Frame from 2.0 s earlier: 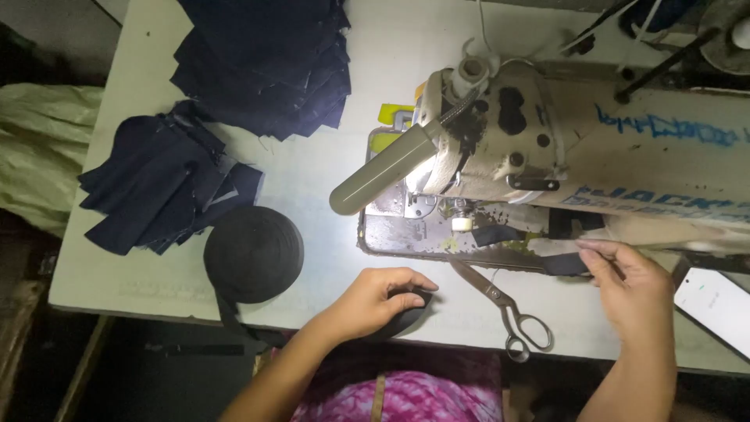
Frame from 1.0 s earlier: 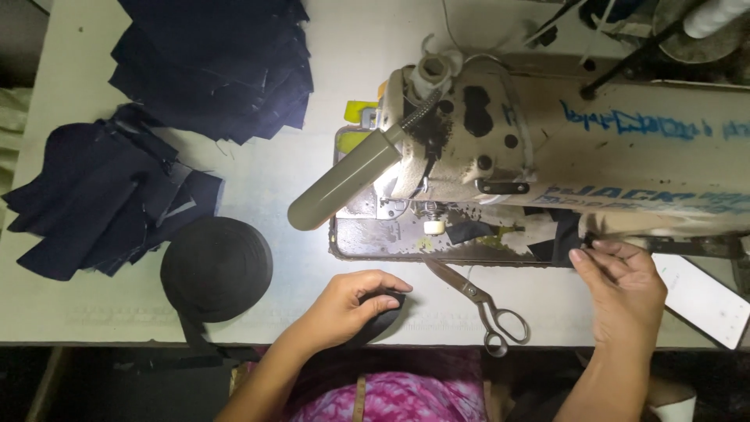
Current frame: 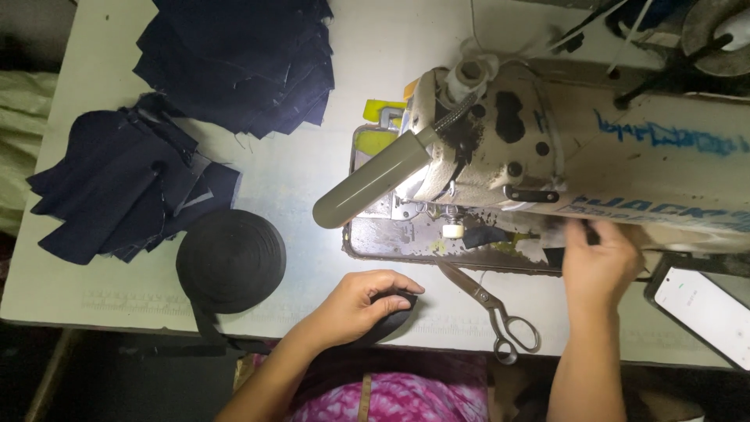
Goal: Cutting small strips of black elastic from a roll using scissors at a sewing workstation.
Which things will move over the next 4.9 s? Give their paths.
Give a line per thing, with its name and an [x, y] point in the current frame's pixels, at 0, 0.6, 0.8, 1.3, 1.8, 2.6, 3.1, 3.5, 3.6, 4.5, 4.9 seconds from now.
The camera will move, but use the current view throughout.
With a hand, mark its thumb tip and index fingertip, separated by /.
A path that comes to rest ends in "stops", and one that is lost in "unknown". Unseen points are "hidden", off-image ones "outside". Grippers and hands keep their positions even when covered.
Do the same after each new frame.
roll of black elastic: [231, 261] [233, 263] [233, 264] [234, 260] [233, 262] [224, 268] [209, 279] [210, 275] [210, 276] [213, 275] [217, 273]
short black elastic strip: [555, 256] [569, 257] [541, 240] stops
short black elastic strip: [485, 237] [485, 237] [485, 237] [485, 237] [485, 237] [483, 242] [385, 320] [383, 320] [384, 317] [404, 300] [408, 302]
left hand: [406, 302]/[420, 292] [407, 303]/[423, 294] [407, 302]/[421, 293] [406, 301]/[422, 292] [406, 300]/[420, 291] [406, 284]/[403, 250] [388, 292]/[397, 247] [381, 290]/[394, 247] [380, 292]/[392, 247] [401, 311]/[394, 250] [403, 296]/[407, 294]
right hand: [573, 223]/[586, 222] [606, 223]/[614, 220] [567, 215]/[574, 217] [562, 265]/[573, 243] [597, 239]/[594, 234] [488, 248]/[508, 237] [409, 307]/[394, 283] [405, 296]/[421, 267] [406, 293]/[418, 263] [430, 282]/[445, 264] [432, 282]/[445, 256]

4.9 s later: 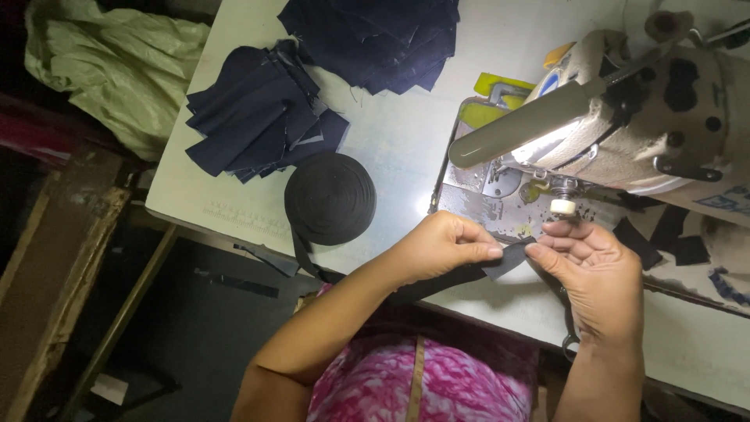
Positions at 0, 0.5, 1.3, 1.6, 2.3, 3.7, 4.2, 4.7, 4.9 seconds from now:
metal scissors: [562, 293] [562, 293] [562, 293] [562, 293] [562, 293] [510, 321] [584, 304] [609, 290] [609, 290]
roll of black elastic: [330, 198] [333, 198] [358, 199] [380, 197] [380, 202] [328, 197] [331, 196] [343, 194] [340, 195]
short black elastic strip: [506, 259] [520, 249] [519, 271] [521, 270] [522, 250] [505, 257] [488, 232] [547, 247] [590, 203]
short black elastic strip: hidden hidden hidden hidden hidden hidden hidden [551, 245] [588, 204]
left hand: [500, 255]/[501, 255] [520, 270]/[502, 245] [501, 281]/[509, 276] [504, 280]/[509, 275] [504, 265]/[509, 258] [464, 290]/[510, 262] [462, 263]/[499, 233] [503, 287]/[541, 251] [478, 262]/[481, 251]
right hand: [528, 251]/[547, 229] [536, 245]/[562, 228] outside outside [675, 369]/[672, 339] [521, 376]/[531, 378] [571, 350]/[599, 354] [555, 244]/[567, 237] [603, 205]/[607, 205]

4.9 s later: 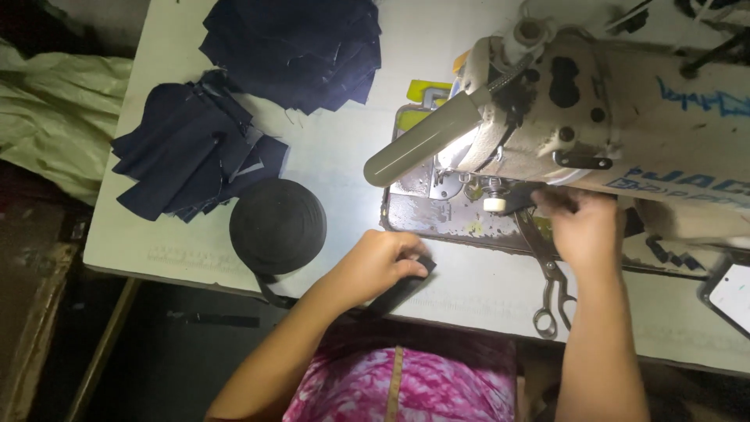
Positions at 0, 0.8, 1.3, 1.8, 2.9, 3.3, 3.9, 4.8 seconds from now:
roll of black elastic: [278, 226] [272, 228] [268, 230] [264, 229] [259, 234] [282, 224] [303, 211] [310, 204]
short black elastic strip: [524, 197] [529, 198] [469, 295] [439, 265] [437, 275] [568, 308] [470, 271] [471, 262]
left hand: [425, 272]/[428, 260] [414, 245]/[421, 248] [429, 233]/[435, 230] [431, 245]/[446, 244] [444, 286]/[438, 255] [132, 139]/[135, 120] [453, 279]/[461, 207] [456, 270]/[449, 241]
right hand: [536, 197]/[542, 196] [552, 205]/[557, 211] [484, 280]/[483, 261] [455, 244]/[479, 228] [456, 249]/[453, 249] [616, 280]/[593, 257] [486, 256]/[486, 250] [493, 257]/[516, 236]

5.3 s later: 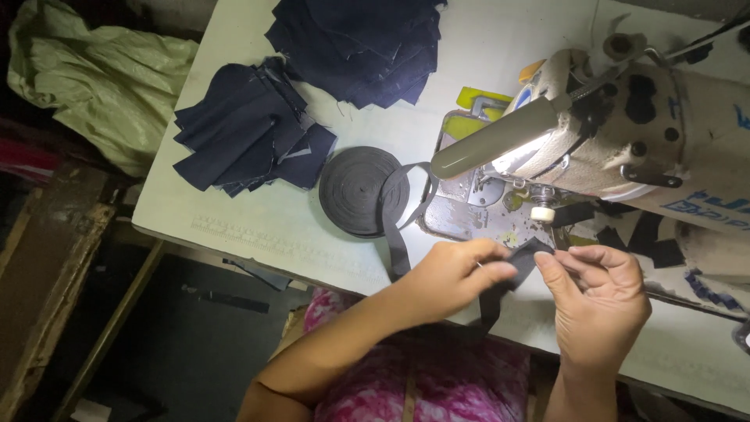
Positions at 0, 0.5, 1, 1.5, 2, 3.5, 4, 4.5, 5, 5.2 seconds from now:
metal scissors: hidden hidden [580, 284] [587, 341] [525, 342] [580, 301] stops
short black elastic strip: [524, 260] [522, 263] [514, 255] [515, 256] [524, 284] [579, 214] [487, 269] [483, 274] [485, 276] [497, 270]
left hand: [510, 270]/[510, 259] [506, 268]/[506, 249] [500, 282]/[517, 261] [485, 282]/[521, 261] [483, 312]/[522, 291] [462, 240]/[465, 230] [484, 253]/[491, 249] [477, 251]/[484, 264] [479, 265]/[489, 267] [489, 269]/[500, 267]
right hand: [538, 255]/[575, 253] [544, 258]/[582, 263] [583, 303]/[600, 293] [574, 398]/[583, 391] [547, 394]/[550, 401] [553, 234]/[568, 216] [488, 274]/[501, 254] [489, 265]/[514, 250] [493, 263]/[500, 253] [514, 254]/[519, 245]

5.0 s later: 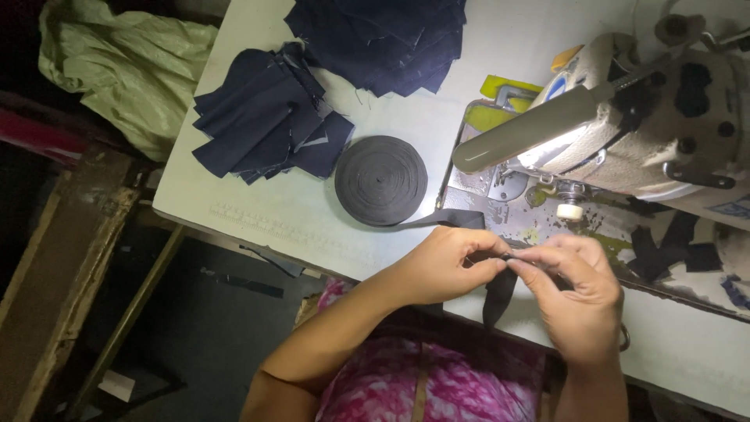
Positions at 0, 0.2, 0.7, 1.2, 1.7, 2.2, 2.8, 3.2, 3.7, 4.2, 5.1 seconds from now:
metal scissors: [605, 306] [605, 306] [605, 306] [605, 306] [605, 306] [605, 306] [605, 306] [591, 300] [580, 356] [557, 330] [612, 251]
roll of black elastic: [381, 181] [380, 181] [384, 180] [407, 181] [427, 184] [446, 192] [439, 191] [400, 182] [392, 180] stops
short black elastic strip: [505, 277] [517, 270] [526, 262] [537, 263] [537, 263] [515, 257] [528, 260] [542, 245] [546, 261] [543, 271] [540, 270]
left hand: [499, 265]/[509, 267] [510, 270]/[521, 267] [510, 264]/[503, 263] [518, 282]/[535, 281] [515, 286]/[529, 284] [500, 288]/[510, 286] [510, 284]/[519, 283] [524, 283]/[542, 262] [509, 291]/[546, 274] [498, 295]/[537, 288] [491, 307]/[534, 291]
right hand: [513, 263]/[522, 253] [536, 254]/[543, 246] [545, 241]/[557, 234] [695, 300]/[701, 287] outside outside outside [599, 354]/[611, 325] [591, 405]/[597, 415] [565, 388]/[584, 389] [540, 278]/[553, 241]

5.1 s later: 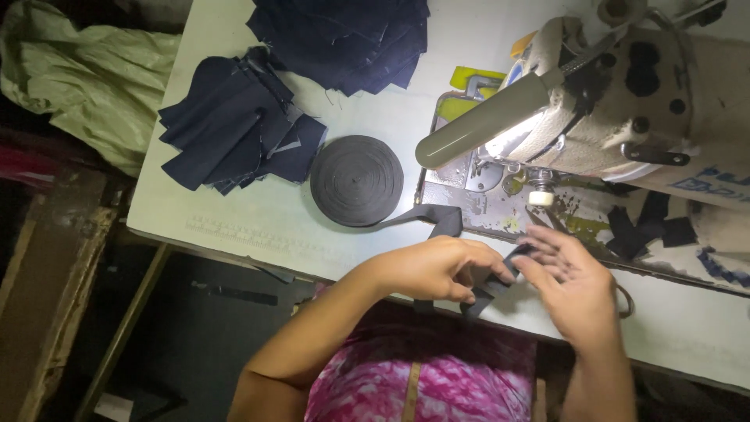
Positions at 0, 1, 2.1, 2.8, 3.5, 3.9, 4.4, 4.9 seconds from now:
short black elastic strip: [516, 260] [562, 200] [518, 243] [519, 242] [516, 245] [523, 246] [512, 251] [512, 251]
short black elastic strip: [506, 270] [562, 200] [513, 247] [513, 248] [512, 252] [507, 252] hidden hidden
left hand: [470, 301]/[511, 281] [474, 253]/[468, 250] [464, 244]/[461, 248] [469, 248]/[468, 254] [456, 240]/[463, 239] [433, 214]/[433, 219] [478, 255]/[481, 257] [478, 265]/[481, 281]
right hand: [517, 268]/[528, 229] [555, 211]/[567, 196] [516, 268]/[513, 251] [528, 247]/[547, 231] [529, 245]/[539, 230] [538, 273]/[538, 266] [498, 289]/[520, 268] [494, 277]/[515, 249]

